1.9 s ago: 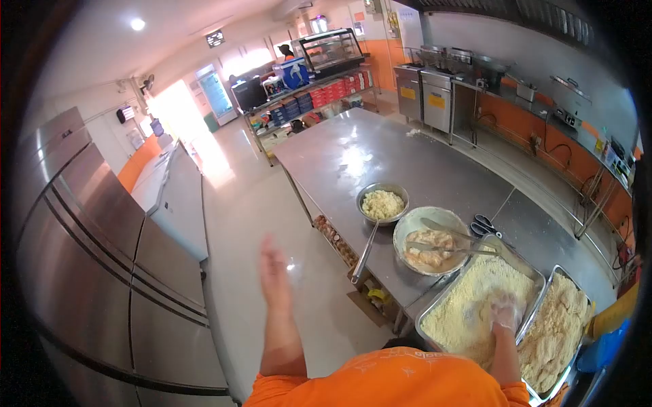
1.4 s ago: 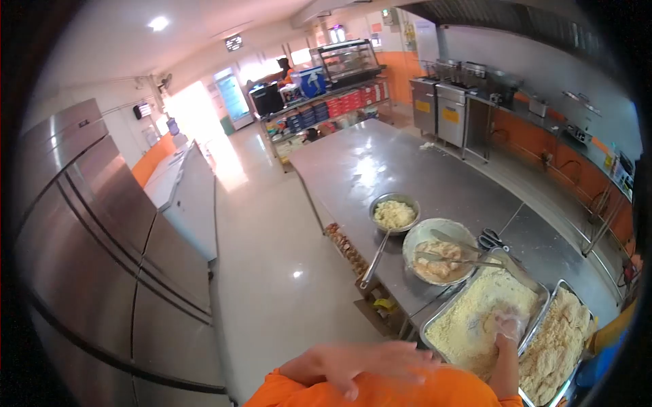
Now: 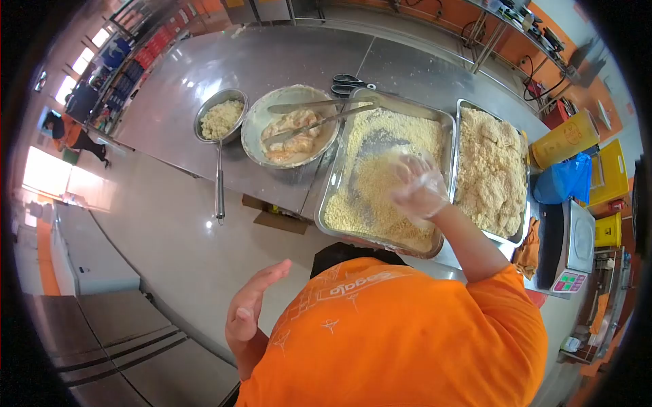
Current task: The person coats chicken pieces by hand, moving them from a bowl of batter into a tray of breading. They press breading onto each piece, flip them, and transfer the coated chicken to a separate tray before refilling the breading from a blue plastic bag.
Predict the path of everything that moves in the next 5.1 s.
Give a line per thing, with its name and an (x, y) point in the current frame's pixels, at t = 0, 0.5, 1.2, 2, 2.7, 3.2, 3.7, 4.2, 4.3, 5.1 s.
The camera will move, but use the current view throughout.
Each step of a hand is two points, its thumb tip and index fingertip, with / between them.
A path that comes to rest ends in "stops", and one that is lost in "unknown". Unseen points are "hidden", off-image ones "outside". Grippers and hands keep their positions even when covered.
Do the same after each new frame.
left hand: (237, 312)/(280, 272) (232, 313)/(276, 271) (233, 294)/(273, 262) (227, 266)/(265, 239) (222, 275)/(259, 253) (219, 294)/(250, 267) (226, 276)/(264, 253) (233, 268)/(273, 248) (236, 268)/(275, 249) (271, 310)/(275, 315)
right hand: (394, 195)/(392, 169) (395, 160)/(403, 135) (363, 145)/(364, 131) (376, 158)/(380, 134) (375, 193)/(374, 163) (360, 157)/(365, 131) (347, 177)/(339, 169) (383, 212)/(374, 187) (377, 221)/(367, 193) (365, 146)/(362, 136)

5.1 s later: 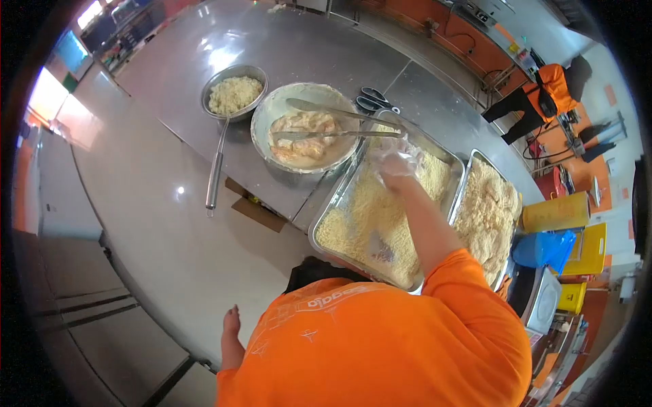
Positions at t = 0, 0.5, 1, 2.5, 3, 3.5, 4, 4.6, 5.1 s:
left hand: (234, 305)/(237, 310) (243, 277)/(244, 280) (236, 275)/(237, 280) (246, 269)/(246, 273) (235, 281)/(238, 286) (239, 272)/(240, 277) (241, 268)/(240, 271) (238, 289)/(238, 295) (243, 287)/(242, 292)
right hand: (375, 169)/(374, 158) (372, 163)/(366, 154) (385, 207)/(386, 188) (407, 166)/(409, 152) (403, 166)/(407, 162) (378, 221)/(379, 200) (401, 196)/(404, 171) (380, 177)/(381, 153) (379, 155)/(386, 141)

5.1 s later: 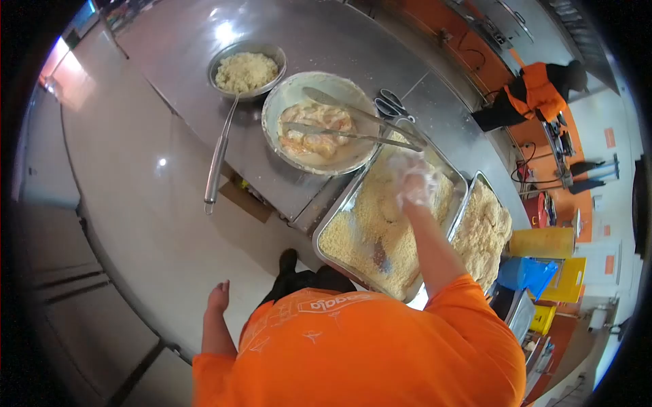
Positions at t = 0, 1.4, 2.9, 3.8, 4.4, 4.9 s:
breaded chicken piece: (395, 198) (395, 213) (406, 201) (396, 181) (390, 179) (397, 184)
left hand: (226, 281)/(223, 285) (230, 261)/(226, 262) (223, 274)/(220, 275) (227, 291)/(223, 292) (225, 294)/(224, 297) (223, 281)/(222, 283)
right hand: (395, 165)/(402, 152) (407, 226)/(402, 218) (345, 246)/(346, 229) (392, 169)/(396, 161) (374, 178)/(378, 162) (385, 264)/(386, 237)

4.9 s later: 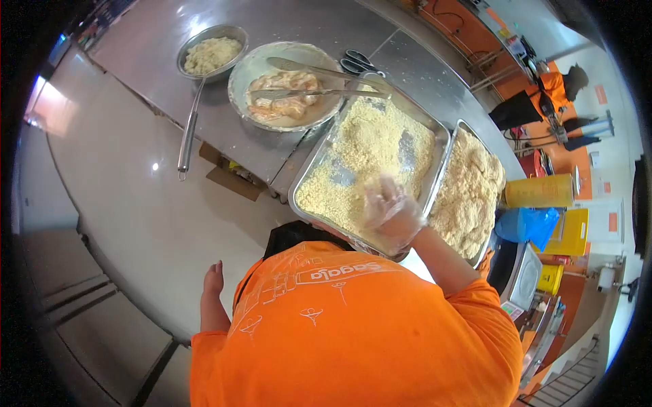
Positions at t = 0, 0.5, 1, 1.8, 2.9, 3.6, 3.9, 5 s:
breaded chicken piece: (369, 137) (369, 137) (369, 137) hidden hidden (372, 158) hidden hidden
right hand: (368, 216)/(366, 189) (323, 205)/(313, 189) (352, 179)/(349, 164) (372, 111)/(374, 104) (379, 115)/(387, 100) (385, 147)/(394, 129) (379, 111)/(387, 98) (375, 120)/(376, 113)

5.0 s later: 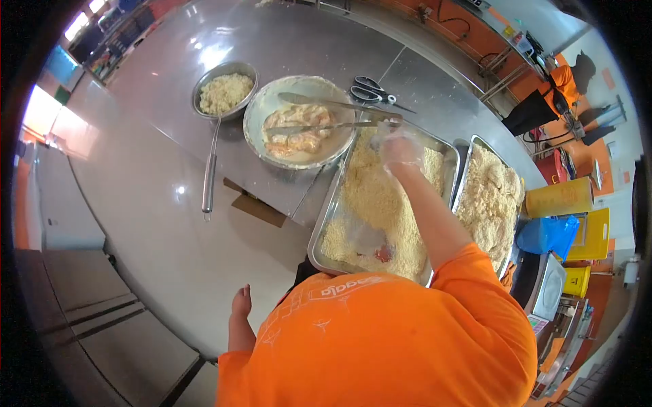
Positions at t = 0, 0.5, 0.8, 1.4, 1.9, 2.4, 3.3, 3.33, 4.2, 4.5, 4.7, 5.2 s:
breaded chicken piece: hidden (381, 189) (383, 171) (392, 173) (386, 192) (402, 178) (390, 181) (390, 181) (379, 172) (371, 174) (374, 176) (385, 171)
left hand: (246, 286)/(246, 290) (313, 259)/(309, 261) (315, 249)/(307, 250) (313, 230)/(306, 231) stops
right hand: (387, 149)/(388, 142) (371, 146)/(373, 140) (387, 140)/(394, 133) (388, 159)/(395, 149) (385, 210)/(382, 205) (413, 185)/(413, 175) (344, 233)/(337, 211) (344, 233)/(337, 214) (375, 155)/(377, 146) (362, 157)/(366, 135) (364, 152)/(369, 134) (418, 194)/(411, 189)

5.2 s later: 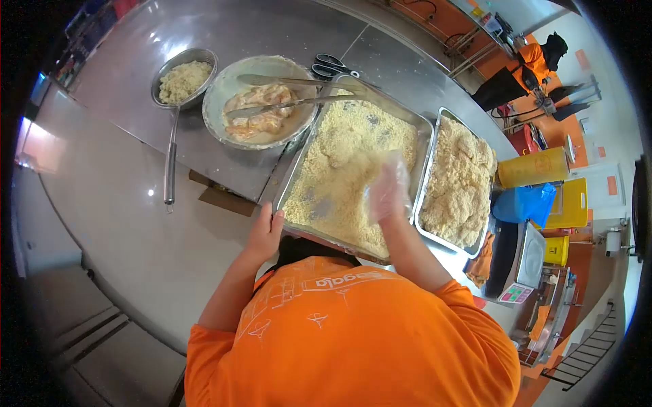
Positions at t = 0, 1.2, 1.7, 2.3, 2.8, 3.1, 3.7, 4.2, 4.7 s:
breaded chicken piece: (351, 144) (351, 144) (345, 143) (352, 143) (361, 147) (359, 148) (355, 151) (336, 151) (360, 135)
right hand: (387, 167)/(379, 162) (370, 129)/(372, 129) (341, 132)/(343, 115) (359, 140)/(367, 119) (391, 118)/(384, 115) (339, 133)/(337, 130) (359, 142)/(360, 124) (316, 140)/(325, 117) (353, 137)/(365, 124)

